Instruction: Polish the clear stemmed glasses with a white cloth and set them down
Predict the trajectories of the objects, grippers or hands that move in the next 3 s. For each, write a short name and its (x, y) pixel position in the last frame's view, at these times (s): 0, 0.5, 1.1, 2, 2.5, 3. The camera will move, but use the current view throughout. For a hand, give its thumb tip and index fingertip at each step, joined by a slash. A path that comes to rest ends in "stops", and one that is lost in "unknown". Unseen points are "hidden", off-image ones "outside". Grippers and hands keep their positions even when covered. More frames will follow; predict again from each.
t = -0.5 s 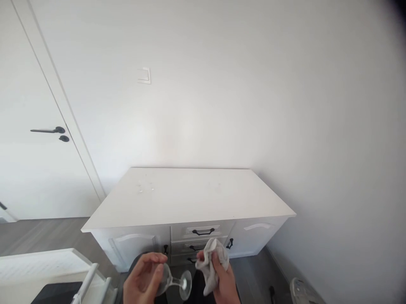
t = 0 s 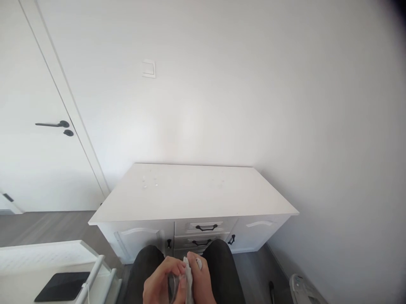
clear stemmed glass: (173, 283) (179, 268) (188, 266) (235, 187) (230, 186) (229, 186)
white cloth: (190, 277) (199, 282) (210, 287) (231, 207) (227, 205) (228, 208)
left hand: (181, 269)/(178, 274) (191, 266)/(191, 268) (192, 255)/(189, 253) unknown

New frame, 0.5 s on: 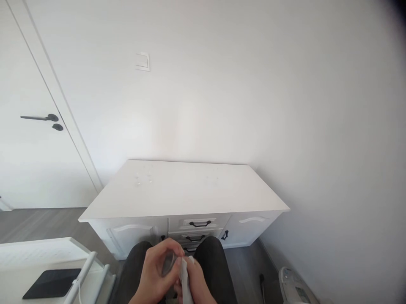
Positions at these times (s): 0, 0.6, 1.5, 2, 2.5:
clear stemmed glass: (169, 266) (179, 263) (230, 185) (225, 184) (224, 184)
white cloth: (190, 279) (201, 284) (225, 205) (222, 202) (223, 206)
left hand: (182, 264)/(181, 266) (183, 253)/(180, 251) unknown

